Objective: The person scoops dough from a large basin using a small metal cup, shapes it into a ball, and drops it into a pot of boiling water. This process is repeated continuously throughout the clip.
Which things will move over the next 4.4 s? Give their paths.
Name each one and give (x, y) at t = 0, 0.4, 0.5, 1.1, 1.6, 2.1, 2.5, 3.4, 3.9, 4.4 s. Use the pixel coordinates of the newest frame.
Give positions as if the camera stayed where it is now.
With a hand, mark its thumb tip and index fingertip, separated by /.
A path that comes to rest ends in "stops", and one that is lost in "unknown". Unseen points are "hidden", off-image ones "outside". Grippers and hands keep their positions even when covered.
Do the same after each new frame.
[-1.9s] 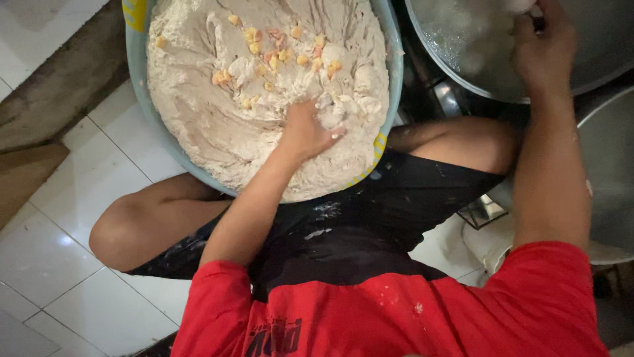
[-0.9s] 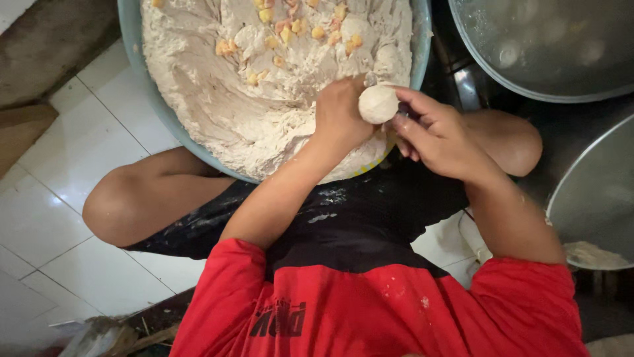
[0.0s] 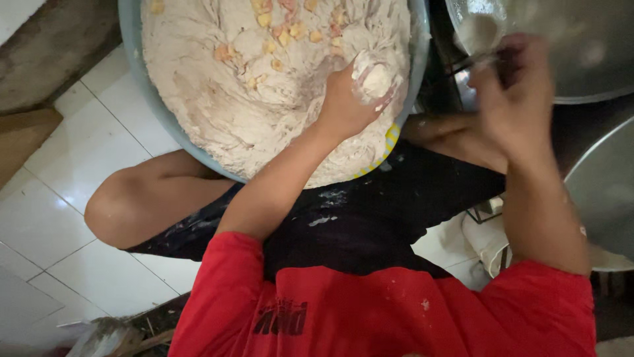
small metal scoop cup: (478, 34) (402, 97) (402, 102) (391, 107) (382, 110) (523, 24) (544, 16) (507, 19) (434, 67) (381, 97)
dough ball: (375, 81) (394, 97) (396, 101) hidden hidden hidden hidden hidden hidden hidden
dough ball: hidden hidden hidden hidden hidden hidden (372, 93) (505, 14) hidden hidden
dough ball: hidden hidden hidden hidden hidden hidden hidden hidden (356, 85) (372, 97)
left hand: (391, 91)/(383, 68) (403, 108)/(391, 88) (400, 112)/(383, 87) (386, 108)/(377, 85) (384, 119)/(366, 98) (358, 117)/(358, 104) (392, 98)/(383, 82) (386, 115)/(372, 92) (372, 91)/(362, 75) (387, 113)/(374, 85)
right hand: (482, 67)/(495, 50) (414, 116)/(408, 87) (415, 117)/(405, 90) (585, 24)/(576, 12) (394, 120)/(387, 90) (521, 39)/(533, 41) (535, 58)/(545, 41) (505, 49)/(494, 38) (444, 98)/(446, 61) (396, 122)/(384, 85)

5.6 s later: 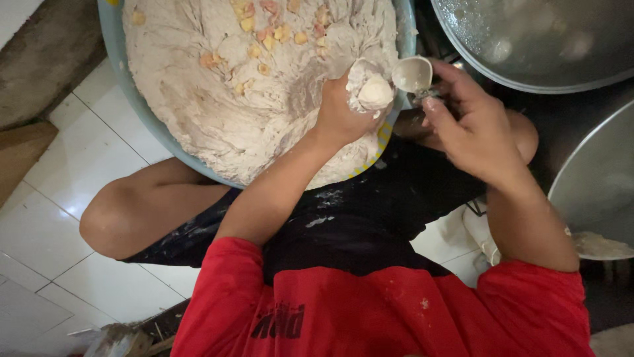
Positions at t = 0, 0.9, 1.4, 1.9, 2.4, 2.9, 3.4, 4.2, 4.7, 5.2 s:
small metal scoop cup: (412, 74) (325, 153) (160, 302) (554, 2) outside (409, 61) (389, 89) (411, 72) (424, 61) (383, 87)
dough ball: hidden hidden hidden hidden hidden (371, 79) (386, 85) hidden hidden hidden
dough ball: hidden hidden hidden hidden hidden hidden hidden (363, 81) (369, 76) (375, 90)
left hand: (393, 97)/(382, 79) (382, 113)/(385, 98) (388, 64)/(370, 52) (373, 83)/(358, 66) (379, 86)/(373, 75) (391, 87)/(376, 64) (373, 121)/(351, 86) (384, 94)/(371, 74) (396, 80)/(380, 68) (390, 94)/(381, 75)
right hand: (425, 106)/(425, 71) (584, 7)/outside outside/(219, 216) (535, 61)/(554, 13) (550, 40)/(555, 23) (423, 92)/(424, 56) (403, 102)/(387, 78) (523, 42)/(539, 28) (443, 84)/(442, 64) (401, 108)/(395, 70)

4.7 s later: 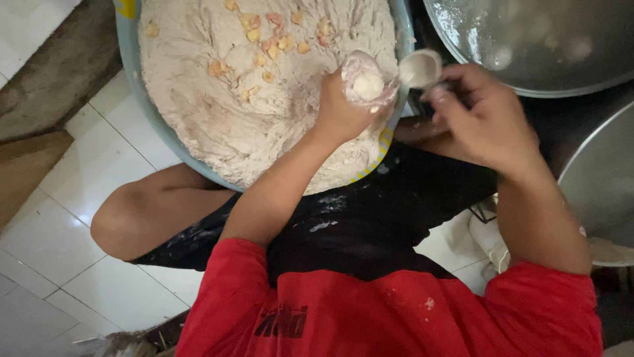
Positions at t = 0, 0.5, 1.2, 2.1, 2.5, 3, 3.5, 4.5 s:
small metal scoop cup: (420, 69) (381, 95) (479, 23) (432, 71) (396, 94) (452, 54) hidden hidden
dough ball: (368, 85) (373, 98) hidden hidden hidden hidden hidden hidden
dough ball: hidden hidden hidden (364, 88) (378, 100) (450, 49) hidden hidden
left hand: (393, 89)/(378, 77) (388, 102)/(379, 84) (351, 128)/(354, 115) (389, 96)/(372, 76) (393, 101)/(380, 89) (375, 122)/(361, 97) (392, 96)/(378, 91) (374, 124)/(356, 113)
right hand: (439, 92)/(438, 73) (398, 115)/(392, 79) (476, 49)/(481, 38) (445, 94)/(445, 83) (408, 115)/(402, 88) (473, 62)/(459, 53) (518, 50)/(516, 45) (548, 13)/(540, 5)

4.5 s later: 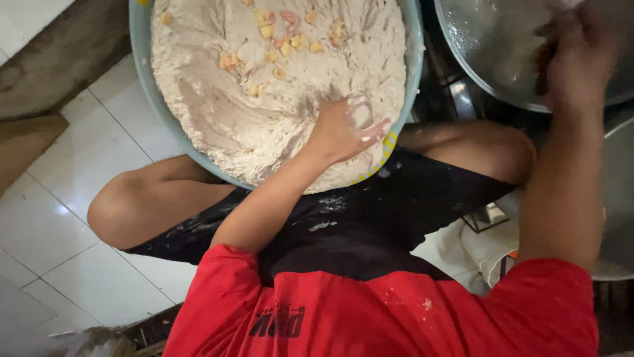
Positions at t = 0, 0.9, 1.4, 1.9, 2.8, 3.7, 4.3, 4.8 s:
small metal scoop cup: hidden (394, 108) (400, 75) (421, 66) (468, 46) (415, 86) (389, 109) (441, 62)
dough ball: (362, 115) (392, 103) hidden hidden hidden hidden hidden hidden
dough ball: hidden hidden hidden hidden (358, 90) (363, 96) (386, 105) (439, 58)
left hand: (385, 127)/(368, 115) (397, 114)/(385, 90) (267, 123)/(256, 115) (310, 120)/(300, 108) (373, 100)/(363, 79) (385, 100)/(375, 87) (391, 121)/(372, 85) (367, 124)/(366, 118)
right hand: (564, 30)/(557, 21) (410, 121)/(399, 99) (403, 97)/(405, 79) (530, 66)/(537, 54) (471, 75)/(490, 58) (423, 110)/(426, 92) (402, 124)/(392, 104) (456, 77)/(446, 60)

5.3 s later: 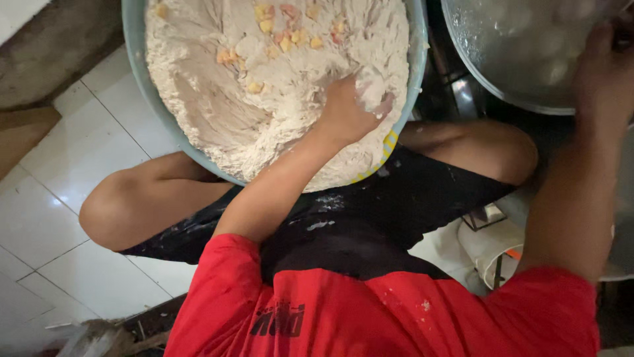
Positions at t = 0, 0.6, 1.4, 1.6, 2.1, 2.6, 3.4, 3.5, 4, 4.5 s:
small metal scoop cup: (416, 82) (389, 106) (401, 90) (404, 85) (412, 75) (397, 97) (613, 201) hidden hidden hidden
dough ball: hidden hidden hidden hidden (377, 84) (396, 91) hidden hidden hidden hidden
left hand: (388, 96)/(381, 85) (394, 116)/(375, 87) (376, 75)/(359, 58) (387, 87)/(379, 88) (396, 89)/(383, 74) (382, 111)/(366, 76) (368, 109)/(360, 92) (367, 107)/(359, 92) (380, 101)/(362, 77) (368, 95)/(352, 66)
right hand: (587, 30)/(591, 21) (401, 116)/(389, 101) (597, 14)/(597, 1) (580, 17)/(592, 8) (425, 100)/(426, 81) (416, 106)/(401, 98) (569, 201)/(611, 194) (609, 246)/(605, 243) outside outside

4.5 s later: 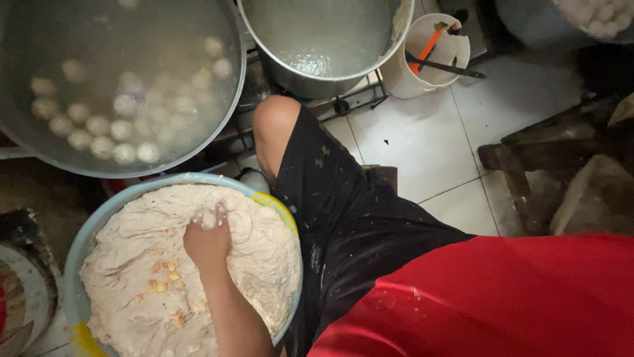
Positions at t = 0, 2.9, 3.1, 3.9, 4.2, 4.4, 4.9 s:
small metal scoop cup: hidden hidden hidden (198, 183) (201, 82) (202, 109) (206, 189)
left hand: (222, 209)/(203, 215) (231, 191)/(229, 197) (226, 197)/(214, 199) (251, 233)/(224, 251) (231, 228)/(232, 229) (232, 203)/(232, 209) (224, 192)/(211, 197)

